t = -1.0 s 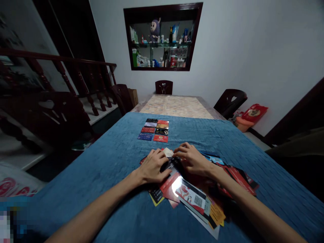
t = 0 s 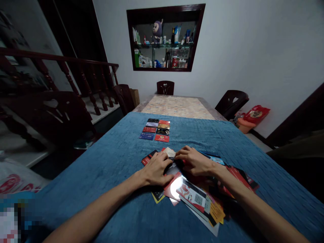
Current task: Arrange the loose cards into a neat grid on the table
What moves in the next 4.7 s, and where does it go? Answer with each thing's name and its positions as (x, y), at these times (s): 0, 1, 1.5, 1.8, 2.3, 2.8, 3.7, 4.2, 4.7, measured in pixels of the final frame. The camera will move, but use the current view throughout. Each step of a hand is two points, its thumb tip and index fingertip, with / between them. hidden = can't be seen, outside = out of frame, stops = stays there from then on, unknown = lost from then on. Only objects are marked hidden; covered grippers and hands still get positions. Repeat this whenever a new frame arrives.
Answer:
black card with white text: (174, 167) (172, 167) (172, 164) (172, 161) (171, 157) (171, 155) (169, 152) (169, 152) (169, 149)
left hand: (174, 176)/(173, 166) (173, 176)/(173, 167) (168, 170)/(169, 168) (164, 165)/(169, 164) (161, 158)/(167, 160) (160, 157)/(168, 154) (159, 152)/(165, 150) (159, 152)/(165, 146) (161, 153)/(166, 145)
right hand: (186, 169)/(174, 162) (182, 169)/(173, 162) (181, 164)/(176, 163) (179, 158)/(177, 160) (181, 154)/(174, 153) (182, 152)/(174, 151) (177, 155)/(173, 149) (178, 155)/(172, 148) (177, 153)/(174, 146)

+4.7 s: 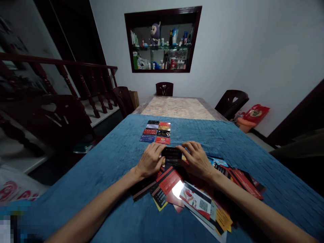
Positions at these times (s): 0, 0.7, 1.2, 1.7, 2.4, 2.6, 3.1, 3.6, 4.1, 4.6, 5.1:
black card with white text: (171, 153) (165, 142) (157, 125) (153, 119) (153, 120) stops
left hand: (162, 156)/(168, 148) (158, 148)/(163, 137) (150, 130)/(154, 122) (147, 124)/(151, 118) (148, 123)/(151, 122) (148, 123)/(151, 123) (148, 123)/(151, 124) (147, 123)/(151, 119) (161, 134)/(166, 131) (176, 147)/(181, 143) (217, 179)/(214, 175)
right hand: (180, 156)/(176, 148) (172, 148)/(168, 137) (164, 131)/(160, 123) (158, 123)/(156, 117) (157, 123)/(156, 120) (157, 123)/(156, 120) (157, 124)/(156, 122) (163, 123)/(161, 122) (180, 134)/(177, 134) (210, 151)/(206, 150) (230, 163)/(222, 161)

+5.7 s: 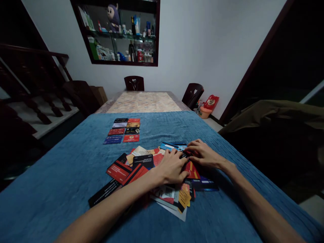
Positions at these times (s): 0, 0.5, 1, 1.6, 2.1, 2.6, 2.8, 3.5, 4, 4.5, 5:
black card with rows of white lettering: (183, 157) (180, 157) (179, 158) (178, 155) (175, 148) (175, 146) (174, 146) (173, 144) (172, 143) (163, 143) (149, 138)
left hand: (190, 174)/(188, 164) (177, 167)/(175, 161) (175, 164)/(173, 162) (169, 156)/(172, 160) (166, 149)/(169, 153) (165, 147)/(169, 147) (163, 145)/(169, 144) (162, 143)/(168, 142) (161, 142)/(167, 141) (153, 148)/(159, 138) (140, 143)/(145, 133)
right hand: (189, 158)/(183, 153) (187, 157)/(182, 152) (184, 159)/(179, 154) (185, 153)/(180, 153) (185, 150)/(179, 147) (184, 148)/(178, 142) (182, 149)/(177, 140) (180, 148)/(176, 138) (179, 146)/(175, 138) (169, 146)/(168, 137) (153, 142)/(152, 133)

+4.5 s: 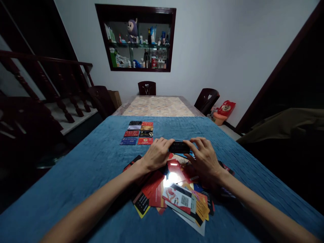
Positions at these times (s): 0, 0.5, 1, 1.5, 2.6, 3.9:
black card with rows of white lettering: (179, 147) (161, 140) (145, 128) (135, 118) (135, 122) (135, 123)
left hand: (168, 152)/(175, 143) (156, 146)/(161, 136) (141, 135)/(145, 126) (132, 125)/(136, 118) (130, 125)/(135, 123) (132, 122)/(134, 122)
right hand: (185, 151)/(184, 142) (168, 146)/(168, 137) (154, 135)/(151, 126) (143, 124)/(141, 117) (140, 125)/(139, 122) (145, 123)/(144, 124)

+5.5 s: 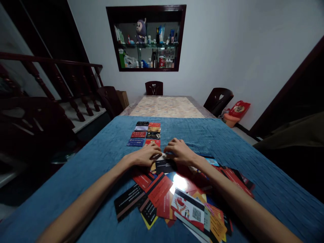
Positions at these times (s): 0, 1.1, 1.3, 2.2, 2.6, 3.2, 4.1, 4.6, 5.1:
black and gold card with beige back: (163, 157) (161, 155) (162, 152) (159, 150) (158, 145) (159, 142) (157, 136) (153, 134) (153, 136)
left hand: (157, 160)/(164, 159) (156, 154)/(155, 158) (156, 151)/(153, 157) (153, 152)/(162, 151) (150, 146)/(159, 141) (151, 144)/(159, 137) (148, 140)/(156, 130) (147, 138)/(152, 133) (147, 138)/(152, 135)
right hand: (167, 156)/(164, 154) (170, 155)/(165, 154) (170, 151)/(166, 151) (169, 151)/(164, 147) (167, 150)/(163, 139) (168, 146)/(164, 137) (164, 141)/(162, 131) (160, 139)/(159, 132) (159, 139)/(159, 135)

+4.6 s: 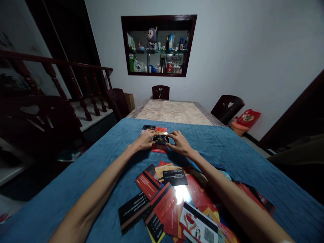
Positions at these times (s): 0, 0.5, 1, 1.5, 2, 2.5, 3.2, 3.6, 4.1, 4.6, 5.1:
left hand: (154, 143)/(159, 138) (153, 142)/(158, 139) (153, 143)/(158, 140) (154, 142)/(158, 140) (154, 142)/(158, 141) (156, 140)/(159, 140) (167, 159)/(171, 158) (172, 165)/(174, 168) (172, 170)/(171, 175) (173, 174)/(172, 177) (173, 176)/(174, 174)
right hand: (167, 144)/(166, 137) (165, 144)/(166, 140) (166, 144)/(166, 142) (166, 143)/(166, 142) (167, 143)/(166, 142) (173, 145)/(170, 142) (180, 169)/(175, 165) (183, 184)/(175, 172) (183, 186)/(175, 174) (184, 182)/(177, 174) (184, 174)/(180, 174)

